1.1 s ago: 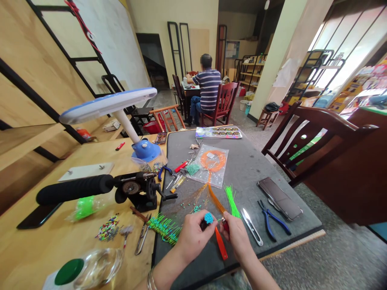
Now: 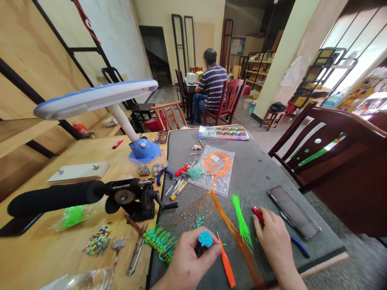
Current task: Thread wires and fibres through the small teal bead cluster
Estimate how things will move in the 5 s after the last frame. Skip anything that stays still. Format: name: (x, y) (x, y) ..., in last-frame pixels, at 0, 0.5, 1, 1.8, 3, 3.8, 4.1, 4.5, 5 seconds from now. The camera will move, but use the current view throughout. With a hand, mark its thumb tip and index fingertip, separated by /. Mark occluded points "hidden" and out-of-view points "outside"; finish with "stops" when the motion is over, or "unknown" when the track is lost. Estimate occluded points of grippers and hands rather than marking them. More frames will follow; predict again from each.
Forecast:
teal bead cluster: (206, 239) (210, 233) (205, 233) (207, 240) (205, 249) (199, 251) (170, 251) (162, 254) (165, 247)
thin green fibre: (223, 245) (218, 243) (215, 242) (215, 247) (215, 257) (210, 263) (187, 260) (180, 260) hidden
left hand: (221, 245)/(217, 253) (220, 243)/(217, 236) (220, 248)/(217, 240) (216, 249)/(215, 250) (213, 261)/(212, 261) (203, 260)/(201, 269) (181, 257)/(180, 261) (175, 257)/(172, 260) (177, 251)/(176, 256)
right hand: (255, 215)/(256, 210) (227, 242)/(217, 232) (226, 243)/(221, 242) (222, 248)/(218, 250) (223, 258)/(217, 258) (220, 263)/(214, 264) (210, 277)/(203, 283) (200, 280)/(194, 288) (193, 261)/(188, 262)

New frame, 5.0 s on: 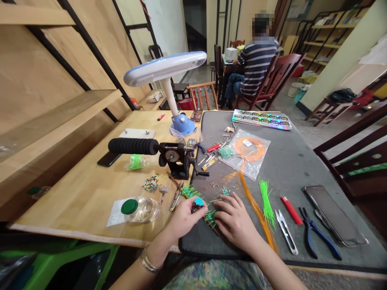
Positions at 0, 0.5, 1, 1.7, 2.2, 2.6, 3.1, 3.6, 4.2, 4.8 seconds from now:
teal bead cluster: (199, 202) (227, 199) (240, 204) (248, 203) (257, 205) (259, 209) (243, 192) (242, 189) stops
red lighter: (291, 210) (291, 210) (291, 210) (291, 210) (291, 210) (291, 210) (291, 199) (262, 213) (251, 207) (250, 206)
thin green fibre: hidden hidden hidden (277, 196) (271, 212) (269, 215) (253, 202) stops
left hand: (208, 208)/(206, 211) (231, 204)/(230, 207) (250, 214)/(247, 214) (263, 215)/(258, 216) (277, 220)/(267, 219) (276, 223)/(265, 223) (257, 200)/(249, 201) (255, 195)/(248, 198) (256, 192)/(247, 197) (257, 192)/(247, 197)
right hand: (219, 219)/(215, 219) (262, 218)/(259, 217) (269, 204)/(270, 211) (278, 204)/(272, 207) (272, 210)/(266, 212) (274, 212)/(266, 214) (291, 202)/(288, 201) (264, 198)/(252, 213) (247, 201)/(243, 209) (245, 203)/(242, 208)

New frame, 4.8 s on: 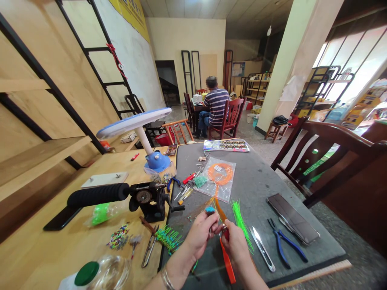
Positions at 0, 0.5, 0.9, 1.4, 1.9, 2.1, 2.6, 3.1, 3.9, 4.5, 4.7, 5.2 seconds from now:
teal bead cluster: (210, 210) (210, 211) (210, 211) (210, 211) (210, 211) (210, 211) (210, 211) (210, 211) (207, 216) (209, 220) (211, 222) (210, 225)
red lighter: (224, 230) (224, 230) (224, 230) (224, 230) (224, 230) (224, 231) (224, 230) (224, 230) (255, 213) (260, 222) stops
thin green fibre: (220, 222) (220, 222) (220, 223) (220, 222) (220, 222) (220, 223) (220, 223) (219, 222) (213, 214) (216, 220) (218, 223) (215, 218)
left hand: (221, 212)/(217, 220) (222, 214)/(217, 221) (222, 213)/(217, 221) (222, 213)/(217, 221) (222, 213)/(216, 221) (222, 213)/(217, 221) (223, 214)/(217, 221) (223, 213)/(217, 221) (215, 218)/(213, 222) (217, 224)/(217, 229) (221, 228)/(218, 232) (219, 232)/(216, 234)
right hand: (220, 228)/(219, 234) (222, 229)/(219, 233) (226, 231)/(219, 232) (226, 231)/(220, 231) (226, 231)/(219, 231) (226, 232)/(220, 230) (226, 232)/(220, 230) (225, 232)/(220, 232) (252, 215)/(252, 216) (227, 220)/(224, 227) (220, 219)/(218, 226) (215, 221)/(217, 227)

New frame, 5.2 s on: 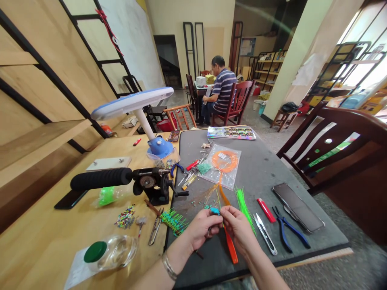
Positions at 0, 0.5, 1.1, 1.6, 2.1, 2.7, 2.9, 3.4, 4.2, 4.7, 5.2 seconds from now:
teal bead cluster: (215, 211) (214, 213) (208, 207) (209, 206) (209, 207) (209, 218) (210, 221) (233, 240) (218, 212) (218, 213) (210, 207)
thin copper wire strand: hidden hidden hidden hidden hidden hidden hidden hidden (232, 214) (231, 210) (224, 218)
left hand: (224, 219)/(221, 220) (223, 221)/(220, 223) (217, 209)/(216, 215) (215, 209)/(214, 213) (216, 209)/(215, 214) (218, 225)/(216, 230) (220, 229)/(218, 237) (239, 251)/(244, 249) (230, 217)/(229, 221) (231, 221)/(228, 224) (221, 209)/(219, 214)
right hand: (220, 208)/(221, 214) (220, 208)/(221, 214) (221, 206)/(221, 210) (221, 210)/(220, 216) (221, 211)/(220, 216) (251, 250)/(249, 252) (247, 263)/(245, 263) (250, 254)/(250, 263) (235, 214)/(233, 212) (235, 206)/(234, 208) (226, 214)/(229, 221)

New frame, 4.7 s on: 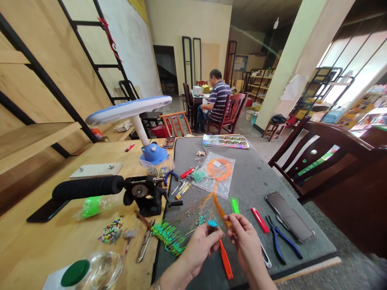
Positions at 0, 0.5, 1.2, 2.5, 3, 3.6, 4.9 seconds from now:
teal bead cluster: (212, 224) (205, 217) (201, 216) stops
thin copper wire strand: (226, 221) (219, 228) (211, 231) stops
left hand: (225, 231)/(222, 235) (216, 220)/(214, 224) (213, 222)/(209, 224) stops
right hand: (230, 216)/(229, 218) (221, 225)/(223, 232) (209, 230)/(213, 239) stops

